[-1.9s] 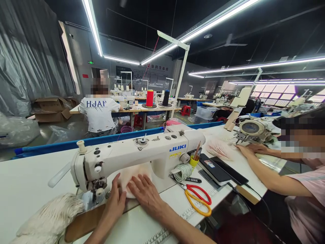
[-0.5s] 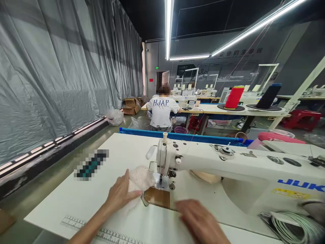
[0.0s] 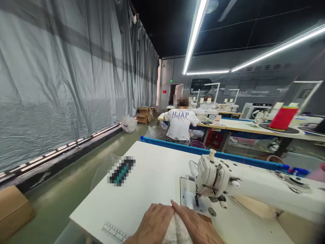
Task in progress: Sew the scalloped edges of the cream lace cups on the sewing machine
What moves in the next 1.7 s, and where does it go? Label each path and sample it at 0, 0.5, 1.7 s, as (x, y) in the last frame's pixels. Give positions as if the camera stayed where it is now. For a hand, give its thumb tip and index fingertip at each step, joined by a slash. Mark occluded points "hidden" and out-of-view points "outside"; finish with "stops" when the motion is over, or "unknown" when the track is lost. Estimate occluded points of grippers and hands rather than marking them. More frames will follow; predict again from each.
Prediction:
stack of cream lace cups: (175, 229) (182, 228) outside
left hand: (170, 237)/(175, 211) (166, 222)/(154, 196) outside
right hand: outside/(175, 200) outside/(192, 223) outside

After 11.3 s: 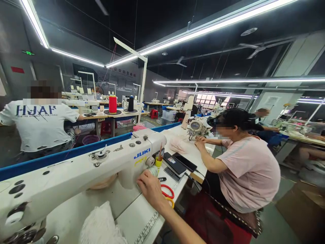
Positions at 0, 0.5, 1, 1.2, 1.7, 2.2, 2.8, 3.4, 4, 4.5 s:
right hand: (139, 182)/(137, 184) (148, 177)/(147, 175) outside/(95, 237) outside/(85, 237) outside outside/(88, 231) outside/(81, 241) outside outside/(75, 240) outside/(74, 243)

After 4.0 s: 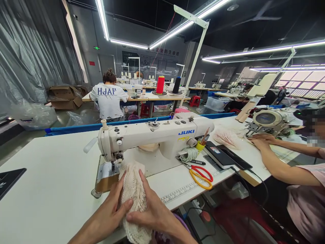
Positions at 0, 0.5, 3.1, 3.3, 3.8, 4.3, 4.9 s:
stack of cream lace cups: (135, 198) (133, 198) hidden (7, 218) (22, 205) (14, 210) (8, 209)
black smartphone: (10, 180) (10, 180) outside outside outside stops
left hand: (130, 194)/(126, 173) (127, 193)/(123, 174) outside/(7, 180) outside/(6, 170) (25, 209)/(30, 182) (9, 217)/(11, 190) (5, 213)/(9, 185)

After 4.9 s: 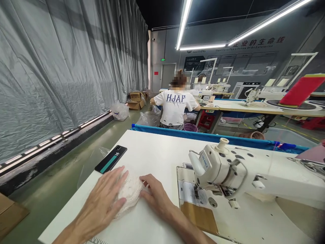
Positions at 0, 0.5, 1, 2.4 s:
stack of cream lace cups: (124, 192) (110, 198) (109, 206) (109, 206)
single cream lace cup: hidden hidden (103, 189) (171, 240)
left hand: (124, 195)/(129, 173) (118, 200)/(122, 195) (110, 183)/(108, 185) outside
right hand: (142, 194)/(139, 182) (134, 200)/(133, 189) (131, 194)/(133, 194) outside

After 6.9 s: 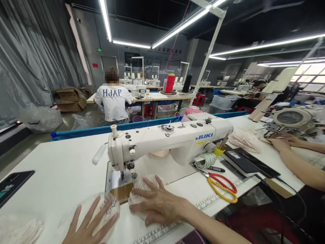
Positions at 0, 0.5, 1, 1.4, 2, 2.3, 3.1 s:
single cream lace cup: (91, 216) (101, 202) stops
single cream lace cup: (146, 197) (152, 190) stops
sheer pale mesh piece: hidden hidden hidden hidden (173, 163) (184, 165) outside
right hand: (144, 215)/(133, 202) (154, 150)/(150, 146) unknown

